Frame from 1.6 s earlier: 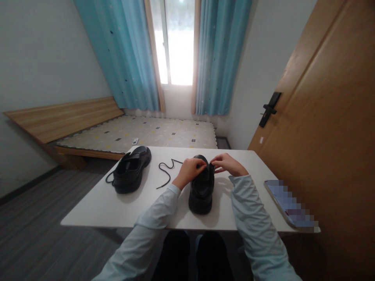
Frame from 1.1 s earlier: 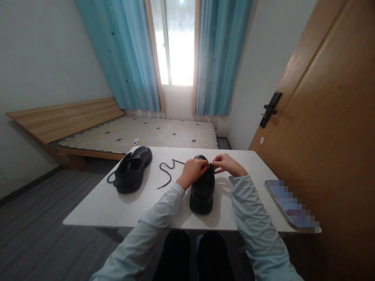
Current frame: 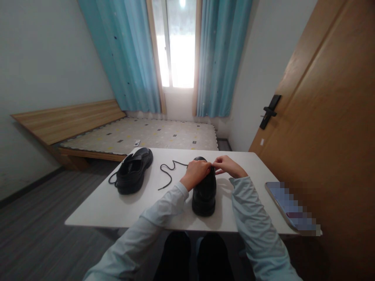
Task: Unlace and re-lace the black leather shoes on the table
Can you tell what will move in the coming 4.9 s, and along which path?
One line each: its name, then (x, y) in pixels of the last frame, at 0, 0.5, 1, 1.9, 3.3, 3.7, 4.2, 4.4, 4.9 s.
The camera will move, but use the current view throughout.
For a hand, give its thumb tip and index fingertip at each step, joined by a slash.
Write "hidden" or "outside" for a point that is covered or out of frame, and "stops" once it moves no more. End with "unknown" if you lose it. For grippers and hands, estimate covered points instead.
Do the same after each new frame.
black shoelace: (175, 165) (175, 165) (174, 165) (176, 165) (200, 166) (204, 167) (209, 167) (210, 167) (207, 167)
left hand: (209, 168)/(208, 168) (209, 167)/(207, 169) (208, 167)/(209, 168) (195, 157)/(200, 155) (201, 175)/(200, 166) (198, 174)/(196, 168) (191, 164)/(191, 158) (182, 154)/(182, 152) (193, 157)/(194, 154)
right hand: (210, 166)/(213, 167) (211, 166)/(214, 167) (208, 169)/(213, 169) (214, 165)/(219, 165) (215, 151)/(218, 155) (218, 149)/(221, 152) (258, 141)/(262, 145) (271, 147)/(276, 148) (228, 142)/(231, 138)

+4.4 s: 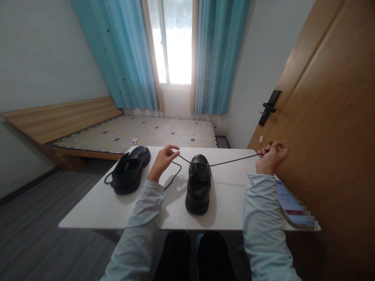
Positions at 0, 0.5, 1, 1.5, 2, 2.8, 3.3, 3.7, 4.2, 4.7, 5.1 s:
black shoelace: (209, 165) (206, 165) (198, 163) (211, 156) (207, 163) (201, 165) (200, 152) (200, 135) (202, 122) stops
left hand: (179, 152)/(179, 150) (191, 155)/(192, 152) (196, 155)/(196, 152) (176, 147)/(175, 145) (190, 152)/(189, 150) (198, 156)/(197, 154) (197, 135)/(194, 136) (201, 102)/(196, 102) (209, 66)/(202, 67) (208, 63)/(203, 65) (209, 61)/(207, 62)
right hand: (272, 144)/(277, 145) (228, 139)/(230, 135) (198, 156)/(199, 158) (223, 140)/(225, 141) (206, 148)/(207, 150) (197, 156)/(199, 158) (195, 161)/(195, 159) (195, 161)/(197, 153) (198, 160)/(201, 154) (208, 148)/(204, 159) (197, 168)/(199, 154)

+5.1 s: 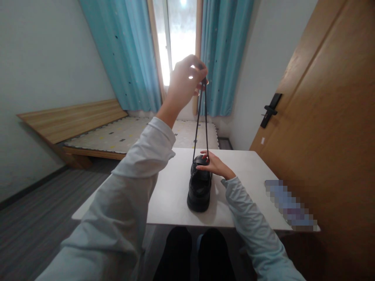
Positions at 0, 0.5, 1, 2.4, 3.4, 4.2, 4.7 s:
black shoelace: (202, 125) (187, 143) (183, 164) (186, 171) (186, 170) (197, 161) (202, 159)
left hand: (207, 73)/(206, 74) (194, 105)/(194, 106) (186, 154)/(187, 154) (192, 164)/(191, 165) (191, 161)/(190, 162) (192, 162)/(192, 160) (193, 162)/(194, 161)
right hand: (197, 167)/(200, 154) (200, 163)/(201, 158) (199, 162)/(199, 164) (197, 166)/(195, 166) (198, 166)/(198, 168) (218, 148)/(218, 150) (236, 139)/(236, 143)

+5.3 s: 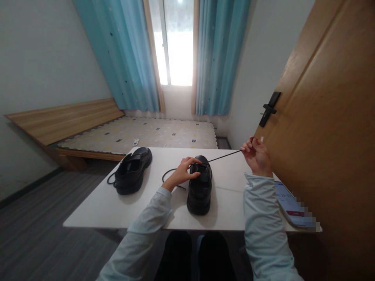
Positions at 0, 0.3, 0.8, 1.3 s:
right hand: (253, 137)/(252, 139) (244, 143)/(243, 143) (217, 164)/(214, 162) (214, 169)/(213, 169)

